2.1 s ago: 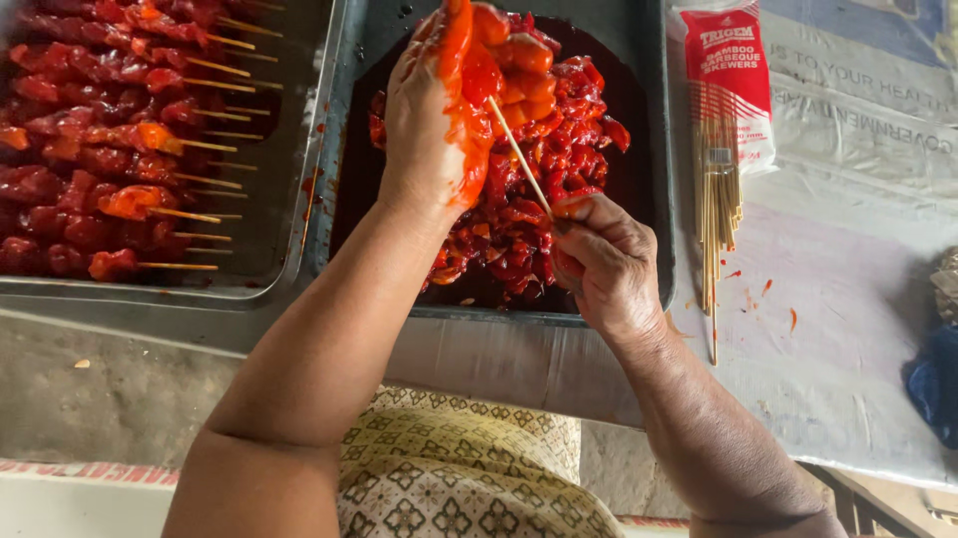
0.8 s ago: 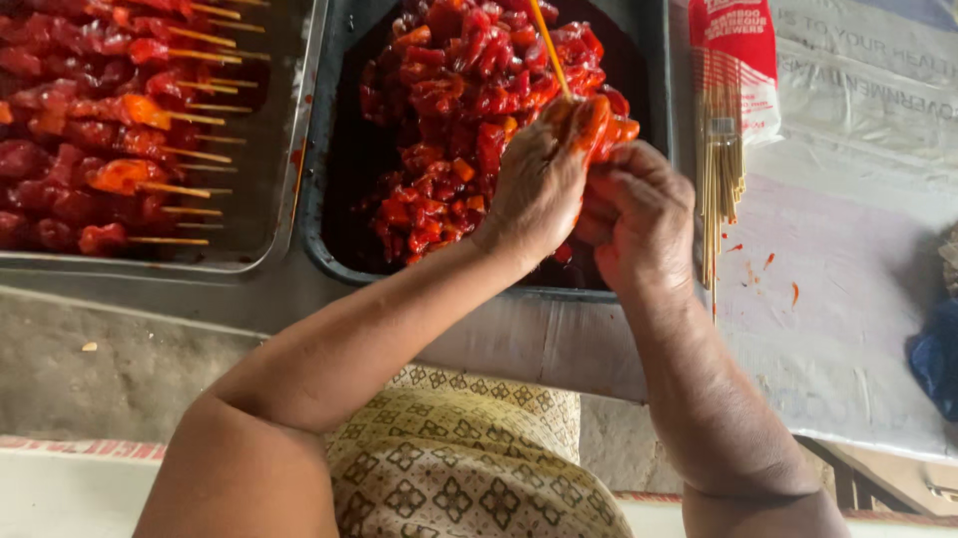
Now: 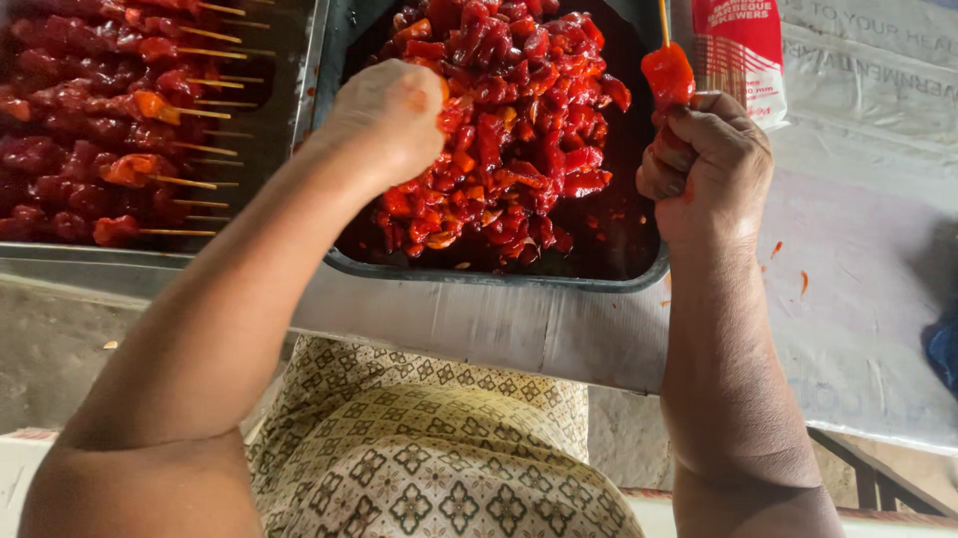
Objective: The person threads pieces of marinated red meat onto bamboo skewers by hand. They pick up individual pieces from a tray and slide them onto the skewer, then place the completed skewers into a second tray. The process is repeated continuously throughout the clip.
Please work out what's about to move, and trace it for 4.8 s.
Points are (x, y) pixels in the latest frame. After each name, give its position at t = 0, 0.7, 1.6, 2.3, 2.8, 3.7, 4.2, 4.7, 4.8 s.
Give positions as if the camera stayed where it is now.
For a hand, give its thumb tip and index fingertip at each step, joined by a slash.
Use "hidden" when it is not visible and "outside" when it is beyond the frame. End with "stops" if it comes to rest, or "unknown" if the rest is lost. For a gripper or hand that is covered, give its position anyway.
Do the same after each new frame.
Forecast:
bamboo skewer: (669, 67) (674, 64) (670, 62) (663, 67) (646, 51) (523, 84) (523, 90) stops
square orange-red meat piece: (669, 73) (673, 71) (669, 72) (661, 77) (648, 80) (572, 144) stops
red marinated meat strip: hidden hidden hidden hidden (491, 108) outside outside outside outside
left hand: (421, 121)/(421, 117) (430, 83)/(412, 76) (489, 161)/(486, 166) (447, 138)/(436, 127) (473, 115)/(472, 114) outside outside outside outside
right hand: (680, 109)/(679, 114) (685, 110)/(692, 117) (680, 110)/(686, 114) (675, 116)/(673, 119) (665, 121)/(664, 120) (603, 171)/(597, 170) stops

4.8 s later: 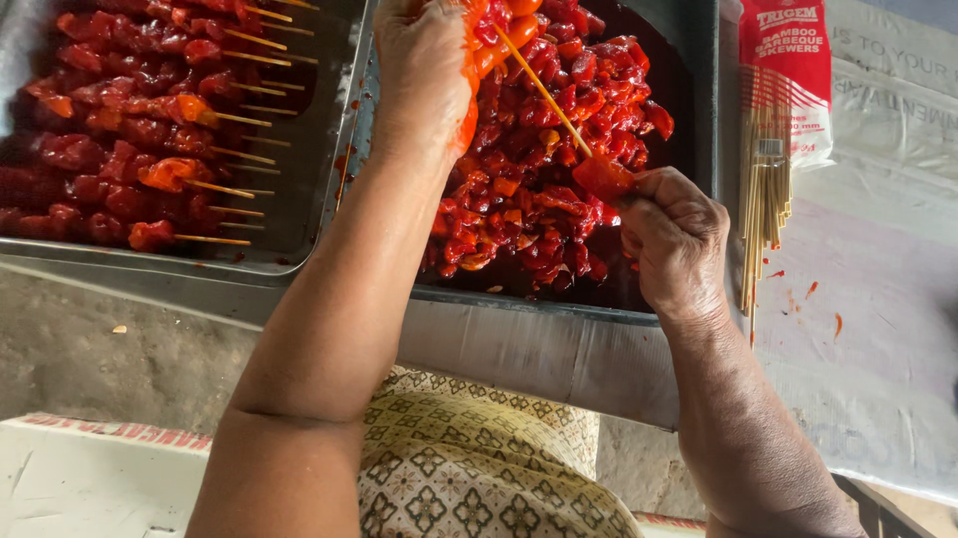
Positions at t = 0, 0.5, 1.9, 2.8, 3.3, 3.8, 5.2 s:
bamboo skewer: (564, 120) (558, 125) (554, 130) (540, 137) (571, 136) (588, 119) (686, 88)
square orange-red meat piece: (602, 178) (592, 179) (576, 180) (564, 190) (585, 174) (610, 164) (689, 109)
red marinated meat strip: (485, 21) (492, 32) (510, 27) (501, 36) (551, 72) (597, 123) (685, 72)
left hand: outside outside outside (466, 39)/outside (539, 36)/(578, 21) (608, 103)/(620, 112) (455, 142)/(439, 125)
right hand: (635, 202)/(629, 201) (621, 205)/(614, 203) (598, 217)/(600, 215) (592, 225)/(596, 222) (608, 209)/(609, 206) (625, 194)/(623, 188) (699, 147)/(699, 144)

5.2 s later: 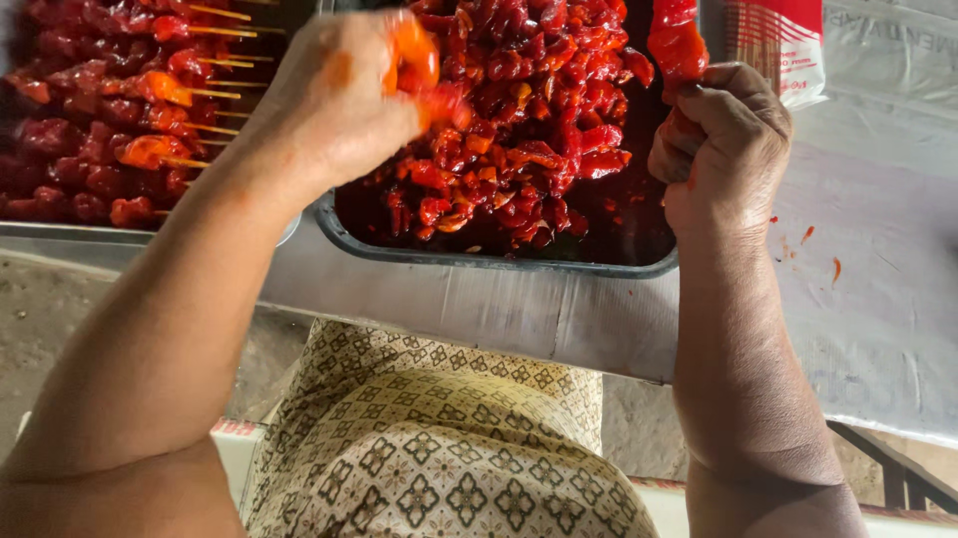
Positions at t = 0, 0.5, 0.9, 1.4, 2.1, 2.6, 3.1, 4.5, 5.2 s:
bamboo skewer: (675, 30) (679, 36) (672, 30) (564, 42) (539, 68) (538, 72) (534, 74) (534, 76) (647, 26)
square orange-red meat piece: (680, 54) (682, 60) (679, 67) (608, 124) (591, 141) (593, 144) (580, 152) (569, 149) (659, 79)
red marinated meat strip: (674, 12) (676, 20) (669, 4) (583, 75) (562, 97) (562, 101) (554, 106) (545, 104) (651, 33)
red marinated meat piece: hidden hidden (506, 44) outside outside outside outside (512, 15) outside
left hand: (435, 104)/(418, 87) (475, 95)/(468, 87) (516, 55)/(520, 34) outside outside outside outside outside outside
right hand: (691, 95)/(691, 92) (693, 99)/(695, 99) (690, 108)/(693, 109) (634, 156)/(623, 149) (625, 170)/(617, 169) (620, 172)/(614, 171) (605, 179)/(601, 180) (594, 180)/(587, 177) (671, 120)/(671, 112)

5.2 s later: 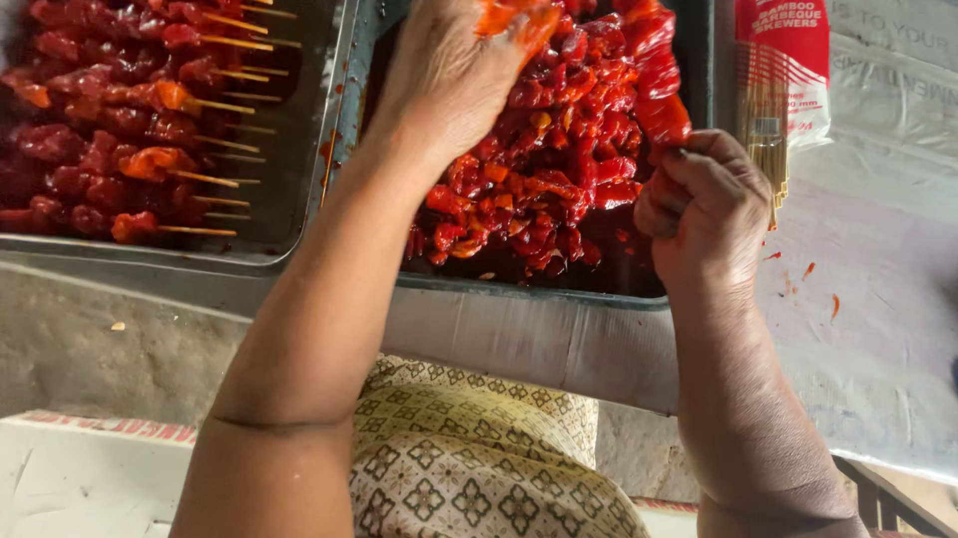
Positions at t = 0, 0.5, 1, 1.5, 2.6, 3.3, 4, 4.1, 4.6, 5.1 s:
bamboo skewer: (654, 67) (706, 61) (711, 58) (719, 57) (563, 83) (558, 87) (556, 88) (556, 87) (557, 91) (571, 83)
square orange-red meat piece: (665, 118) (707, 97) (712, 96) (719, 92) (615, 158) (610, 163) (603, 163) (601, 161) (596, 163) (607, 155)
red marinated meat strip: (657, 75) (707, 53) (711, 52) (719, 50) (588, 119) (581, 126) (578, 125) (579, 125) (575, 127) (588, 122)
red marinated meat piece: (645, 27) (702, 21) (706, 21) hidden (558, 78) (550, 88) (549, 83) (549, 83) (549, 83) (572, 89)
red marinated meat chunk: hidden hidden hidden hidden outside outside outside outside (497, 12) (546, 51)
left hand: (539, 19)/(525, 14) (488, 98)/(504, 93) (504, 101)/(508, 99) (572, 174)/(573, 173) outside outside outside outside outside (529, 15)/(551, 15)
right hand: (675, 158)/(676, 151) (717, 136)/(717, 135) (722, 137)/(722, 132) (727, 135)/(728, 133) (643, 187)/(637, 177) (638, 187)/(631, 183) (632, 187)/(625, 179) (631, 187)/(623, 179) stops

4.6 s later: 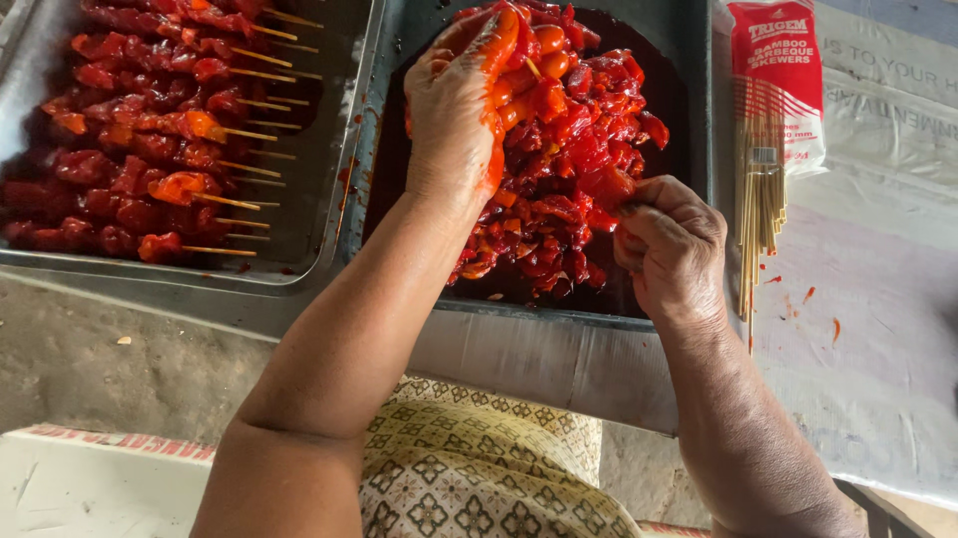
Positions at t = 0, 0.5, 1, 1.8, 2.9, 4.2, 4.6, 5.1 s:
bamboo skewer: (569, 117) (582, 110) (743, 94) (730, 83) (715, 92) (621, 89) (590, 112) (584, 117)
square orange-red meat piece: (605, 185) (616, 178) (744, 124) (734, 127) (721, 132) (658, 160) (641, 180) (637, 183)
red marinated meat strip: (585, 151) (598, 147) (744, 85) (732, 86) (716, 91) (642, 125) (617, 145) (612, 151)
red marinated meat piece: (561, 109) (584, 116) (636, 93) (729, 51) (710, 59) (616, 81) (589, 112) (583, 117)
red marinated meat chunk: (516, 45) (561, 81) hidden hidden hidden (591, 40) (555, 84) (550, 88)
left hand: (500, 17)/(523, 16) (546, 49)/(566, 49) (632, 181)/(638, 172) (605, 164)/(616, 154) (555, 102)/(555, 76) outside outside outside/(480, 38)
right hand: (632, 213)/(626, 209) (633, 211)/(631, 206) (748, 164)/(749, 164) (744, 162)/(755, 171) (733, 168)/(736, 166) (684, 190)/(675, 187) (675, 204)/(660, 201) (670, 206)/(660, 203)

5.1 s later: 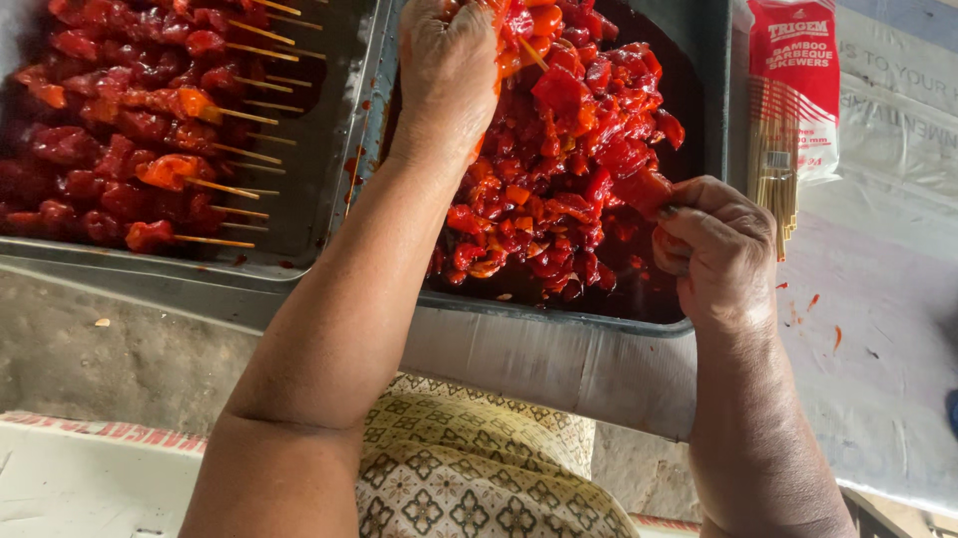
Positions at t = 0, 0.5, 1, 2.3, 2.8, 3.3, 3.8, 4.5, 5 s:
bamboo skewer: (593, 120) (594, 122) (725, 91) (673, 86) (681, 89) (682, 89) (613, 111) (592, 120) (593, 122)
square orange-red meat piece: (644, 190) (644, 190) (734, 145) (694, 152) (698, 150) (699, 155) (650, 177) (638, 183) (636, 185)
red marinated meat strip: (620, 155) (622, 156) (729, 104) (682, 113) (688, 113) (689, 115) (632, 140) (616, 147) (616, 149)
red marinated meat piece: (591, 120) (594, 120) (718, 66) (671, 69) (675, 69) (679, 67) (609, 96) (587, 109) (587, 111)
red marinated meat chunk: (558, 88) (561, 87) (708, 41) (650, 21) (656, 26) (660, 13) (584, 57) (562, 75) (562, 77)
red marinated meat piece: hidden hidden hidden hidden hidden (533, 77) outside outside outside
left hand: outside/(488, 33) (477, 5)/(482, 38) (508, 95)/(506, 96) (527, 111)/(520, 112) (549, 126)/(523, 146) (529, 69)/(518, 63) outside outside outside
right hand: (676, 215)/(666, 211) (678, 214)/(667, 210) (752, 184)/(753, 181) (715, 185)/(709, 181) (717, 185)/(713, 181) (715, 189)/(711, 184) (676, 208)/(668, 202) (662, 207)/(652, 200) (662, 211)/(652, 204)

